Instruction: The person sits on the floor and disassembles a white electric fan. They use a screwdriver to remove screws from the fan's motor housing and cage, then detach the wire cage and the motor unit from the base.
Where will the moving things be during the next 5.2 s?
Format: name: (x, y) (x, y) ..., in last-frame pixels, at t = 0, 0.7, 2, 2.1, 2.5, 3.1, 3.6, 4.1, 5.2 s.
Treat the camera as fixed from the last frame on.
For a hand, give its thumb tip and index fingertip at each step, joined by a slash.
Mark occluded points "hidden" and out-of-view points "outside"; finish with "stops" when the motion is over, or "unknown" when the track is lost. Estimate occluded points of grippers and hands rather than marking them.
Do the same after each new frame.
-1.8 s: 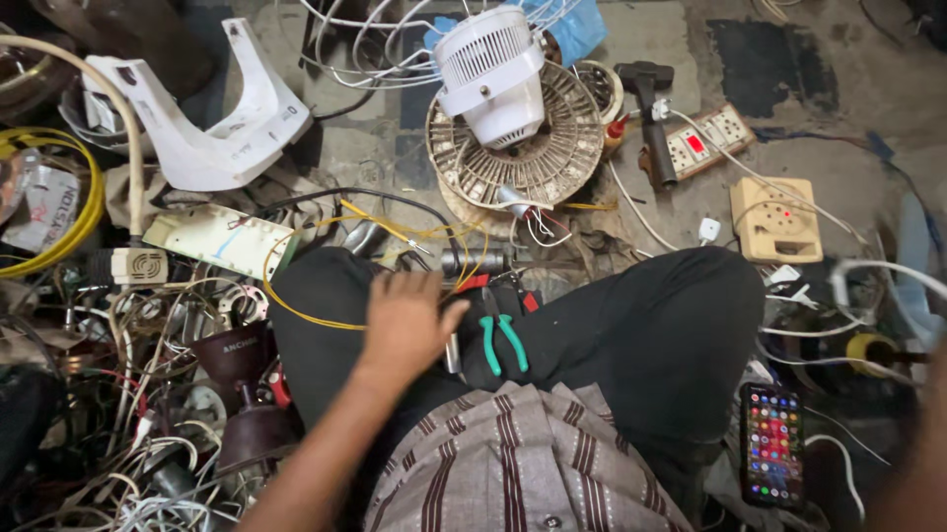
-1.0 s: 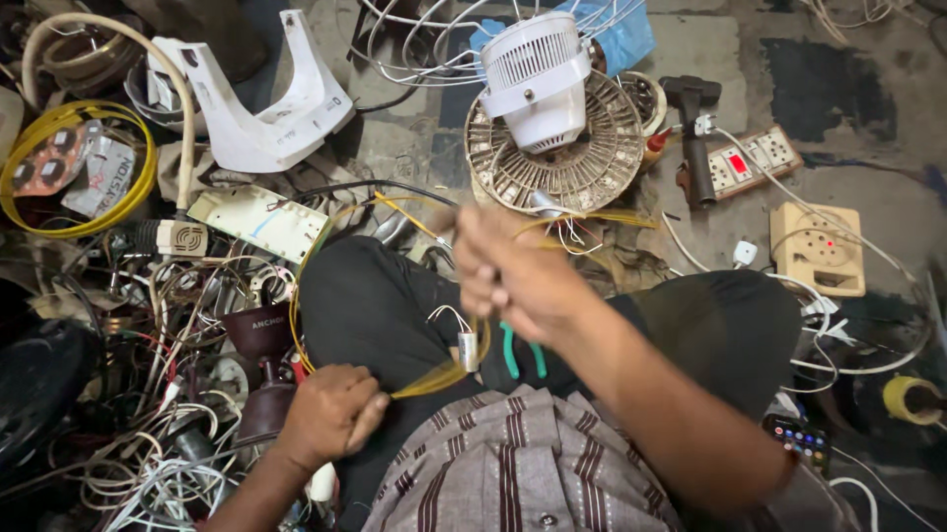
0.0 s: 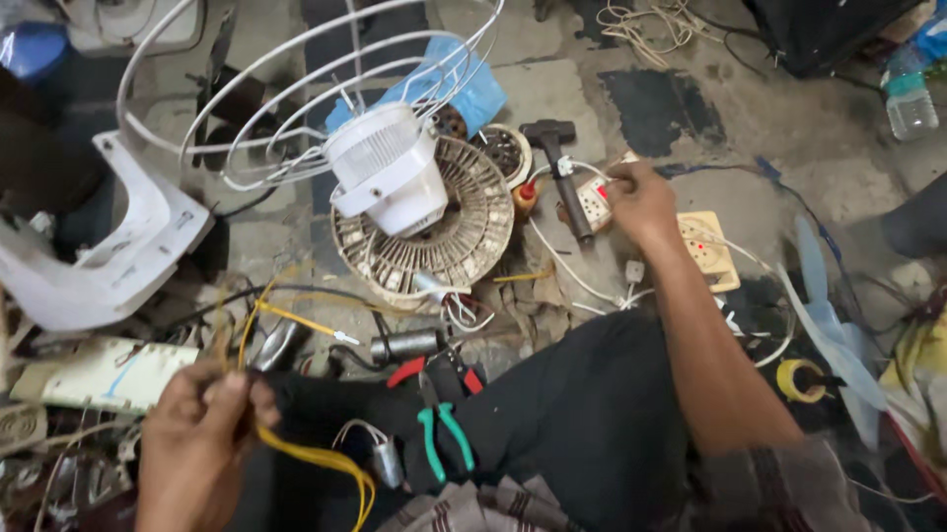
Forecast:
thin yellow test wire: (281, 440) (312, 424) (307, 407) (305, 410) (314, 387) (354, 510) (416, 426) (406, 429) (424, 422)
left hand: (239, 380)/(242, 372) (284, 374)/(294, 367) (273, 366)/(259, 364) (273, 367)/(261, 363) (303, 376)/(288, 372) (440, 400)/(430, 393) (376, 342)/(374, 338) (382, 325)/(379, 317) (390, 352)/(393, 349)
right hand: (611, 191)/(607, 171) (651, 148)/(626, 158) (591, 197)/(607, 191) (582, 195)/(602, 189) (604, 151)/(614, 172) (499, 366)/(489, 367) (529, 338)/(526, 319) (516, 344)/(512, 324) (524, 346)/(525, 328)

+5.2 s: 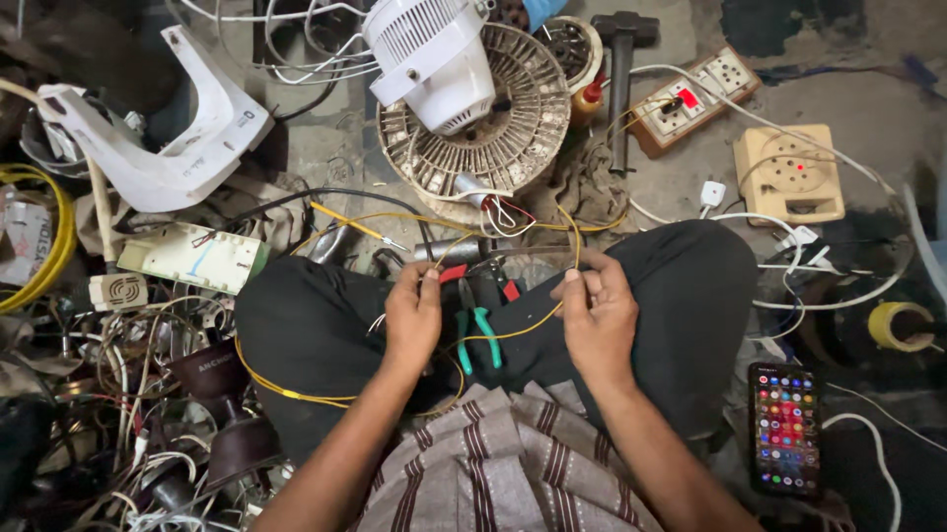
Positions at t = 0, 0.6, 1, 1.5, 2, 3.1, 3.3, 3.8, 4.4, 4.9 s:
thin yellow test wire: (466, 340) (472, 329) (471, 331) (469, 337) (459, 343) (455, 341) (433, 359) (355, 346) (343, 295) (341, 301)
left hand: (433, 269)/(437, 266) (453, 246)/(463, 248) (455, 246)/(465, 247) (456, 249)/(467, 249) (457, 255)/(467, 254) (387, 295)/(399, 294) (368, 301)/(378, 299) (350, 289)/(369, 290) (273, 256)/(288, 260) (266, 265)/(270, 263)
right hand: (571, 274)/(575, 254) (569, 273)/(576, 253) (564, 275)/(568, 255) (562, 281)/(557, 263) (559, 288)/(557, 267) (592, 287)/(589, 274) (513, 298)/(508, 289) (378, 321)/(377, 303) (663, 124)/(690, 109) (683, 116)/(687, 93)

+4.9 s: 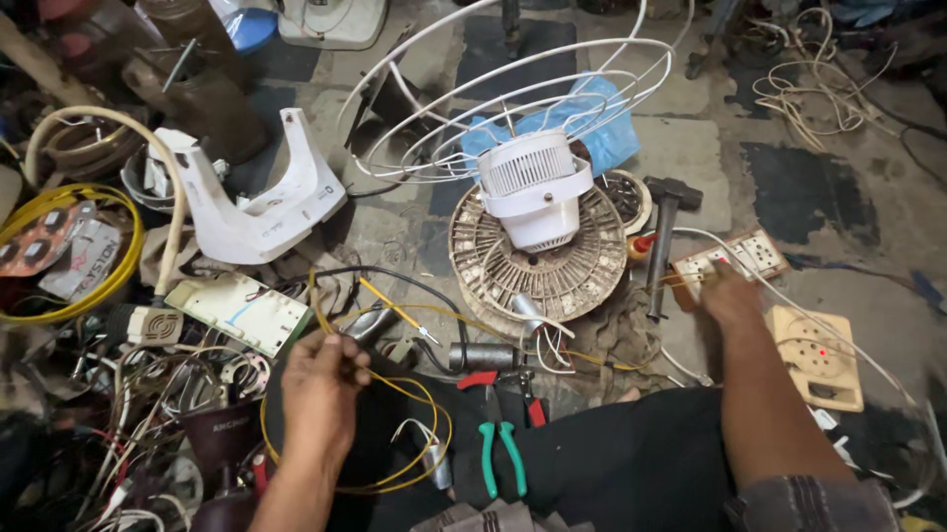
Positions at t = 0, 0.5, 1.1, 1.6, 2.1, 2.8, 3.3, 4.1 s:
white electric fan with wire cage: (533, 185) (533, 185) (531, 194) (509, 202) (513, 100) (534, 259) (529, 257) (533, 272)
thin yellow test wire: (388, 384) (360, 379) (327, 445) stops
left hand: (330, 334)/(332, 333) (291, 339)/(254, 328) (523, 126)/outside (473, 66)/outside unknown
right hand: (704, 279)/(708, 260) (674, 295)/(704, 270) (537, 279)/(587, 221) (494, 258)/(559, 186) (557, 217)/(674, 84) (548, 305)/(608, 189) (539, 320)/(599, 221) (574, 315)/(600, 292)

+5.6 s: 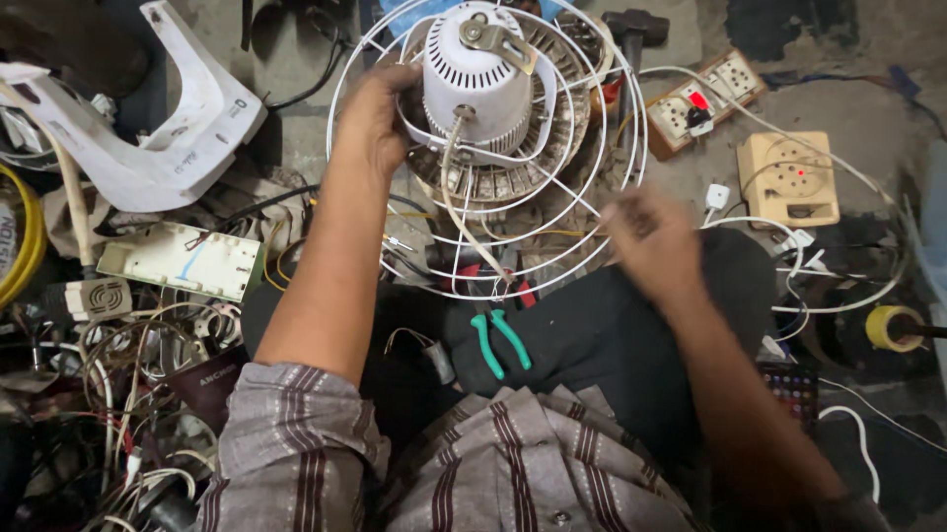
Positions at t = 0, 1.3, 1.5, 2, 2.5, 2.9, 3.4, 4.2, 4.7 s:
white electric fan with wire cage: (478, 86) (493, 89) (495, 92) (493, 95) (501, 90) (497, 90) (499, 90) (496, 84) (491, 79)
left hand: (415, 70)/(416, 52) (390, 43)/(406, 49) (397, 49)/(409, 47) (405, 57)/(417, 48) (404, 59)/(420, 59) (404, 69)/(406, 57) (431, 82)/(402, 62) (422, 81)/(397, 71) unknown
right hand: (606, 222)/(612, 210) (482, 380)/(473, 338) (485, 383)/(475, 341) (484, 385)/(474, 343) (485, 383)/(475, 340) (487, 381)/(475, 339) (483, 381)/(473, 337) (489, 376)/(480, 335) (484, 379)/(456, 352)

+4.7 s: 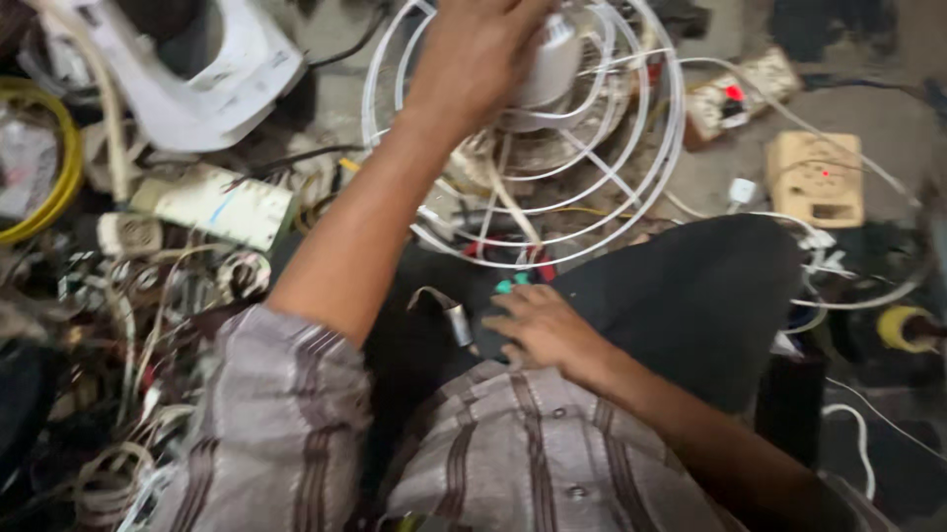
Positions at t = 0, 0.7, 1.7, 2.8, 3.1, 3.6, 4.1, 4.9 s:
green-handled screwdriver: hidden hidden hidden hidden (646, 138) (717, 144) (802, 151) outside
right hand: (510, 348)/(485, 318) (716, 267)/(721, 245) (784, 165)/(789, 146) (666, 174)/(654, 143) (671, 175)/(672, 174) (659, 177)/(671, 159) (781, 136)/(771, 144) outside

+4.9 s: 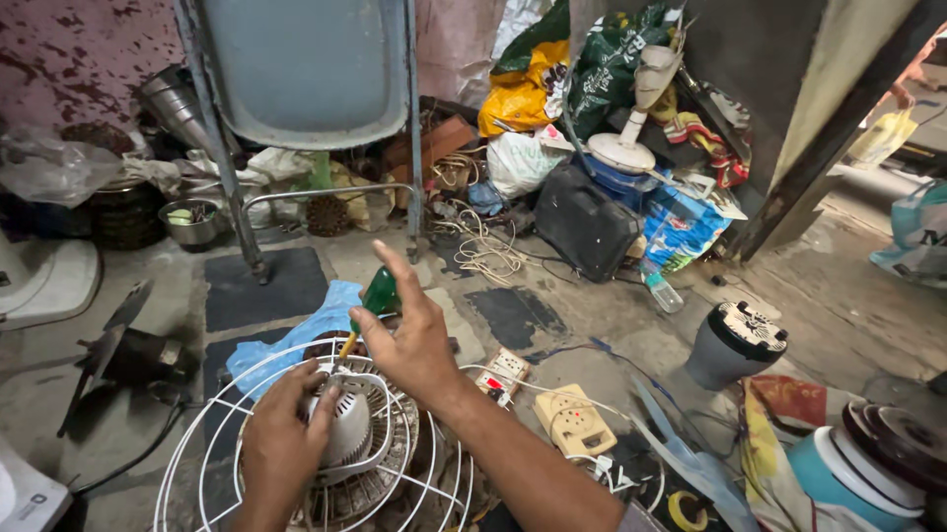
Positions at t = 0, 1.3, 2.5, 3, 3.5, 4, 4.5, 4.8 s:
green-handled screwdriver: (370, 307) (316, 318) (312, 331) (319, 329) (314, 335) (313, 329) (322, 338) (333, 337)
left hand: (335, 391)/(317, 368) (312, 400)/(321, 370) (321, 398)/(313, 381) (320, 404)/(305, 379) (320, 405)/(310, 383) (326, 404)/(317, 378) (323, 403)/(321, 385) (330, 400)/(323, 382)
right hand: (354, 312)/(377, 240) (295, 326)/(292, 270) (307, 250)/(297, 286) (303, 309)/(311, 297) (302, 318)/(301, 297) (302, 330)/(283, 308) (309, 335)/(302, 308) (324, 339)/(313, 304)

